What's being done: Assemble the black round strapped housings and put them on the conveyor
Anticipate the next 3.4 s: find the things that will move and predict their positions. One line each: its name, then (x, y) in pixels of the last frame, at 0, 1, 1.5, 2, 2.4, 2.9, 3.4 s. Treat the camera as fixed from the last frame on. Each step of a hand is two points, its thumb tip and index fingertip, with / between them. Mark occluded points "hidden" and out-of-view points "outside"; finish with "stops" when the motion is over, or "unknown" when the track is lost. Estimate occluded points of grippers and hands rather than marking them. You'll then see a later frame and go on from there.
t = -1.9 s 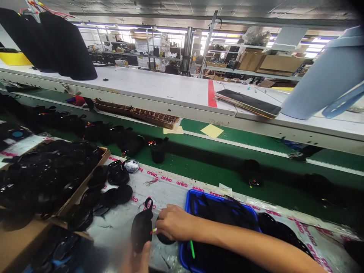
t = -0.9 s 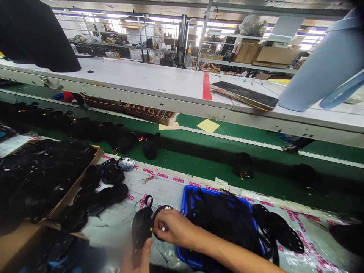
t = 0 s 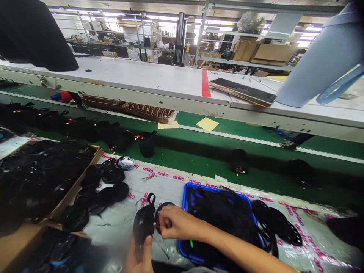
black round cap with strap loop: (144, 223) (147, 222) (150, 222) (158, 222) (164, 221) (166, 218) (166, 215)
black cylindrical housing with wires: (163, 219) (163, 219) (166, 219) (166, 220) (169, 224) (173, 221) (174, 218)
left hand: (147, 237)/(138, 231) (147, 238)/(139, 230) (154, 237)/(145, 224) unknown
right hand: (165, 234)/(165, 229) (160, 231)/(161, 229) (160, 230)/(159, 225) (160, 224)/(158, 215) (177, 244)/(170, 210) (169, 235)/(171, 203) (182, 214)/(174, 199)

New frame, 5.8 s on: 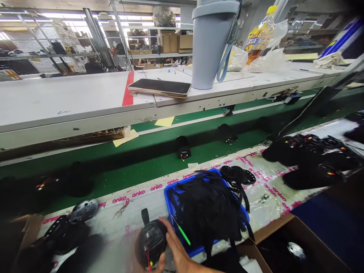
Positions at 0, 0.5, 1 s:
black round cap with strap loop: (151, 241) (152, 233) hidden
black cylindrical housing with wires: (154, 246) (154, 237) hidden
right hand: (170, 233)/(159, 218) (169, 243)/(158, 222) (248, 190)/(239, 193)

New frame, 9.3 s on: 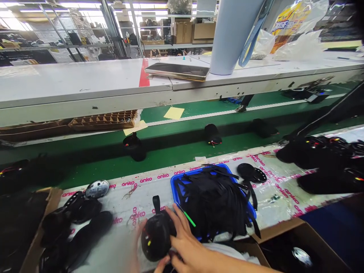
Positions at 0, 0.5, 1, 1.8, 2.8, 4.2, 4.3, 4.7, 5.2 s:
black round cap with strap loop: (156, 237) (159, 234) (157, 240) (156, 237) (160, 231) stops
black cylindrical housing with wires: (163, 231) (164, 231) (160, 242) (159, 240) (164, 234) stops
left hand: (162, 248)/(142, 224) (164, 246)/(139, 218) (165, 248)/(140, 223) (166, 243)/(139, 222) (167, 240)/(145, 219) (147, 244)/(149, 220) (152, 253)/(148, 222) (163, 251)/(149, 222) (150, 246)/(147, 225)
right hand: (180, 256)/(165, 244) (172, 234)/(162, 231) (156, 235)/(155, 224) (156, 235)/(155, 229) (168, 242)/(162, 212) (165, 253)/(163, 213) (160, 262)/(162, 213) (164, 248)/(158, 215) (163, 246)/(158, 215)

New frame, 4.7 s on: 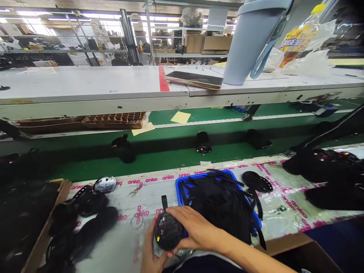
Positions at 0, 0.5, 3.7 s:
left hand: (168, 249)/(154, 220) (155, 243)/(153, 222) (191, 157)/(179, 153)
right hand: (169, 246)/(165, 213) (168, 244)/(165, 213) (260, 174)/(258, 177)

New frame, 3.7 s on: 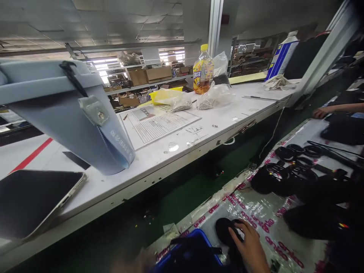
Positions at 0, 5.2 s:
black round cap with strap loop: (227, 231) outside
right hand: (234, 227)/(234, 226) outside

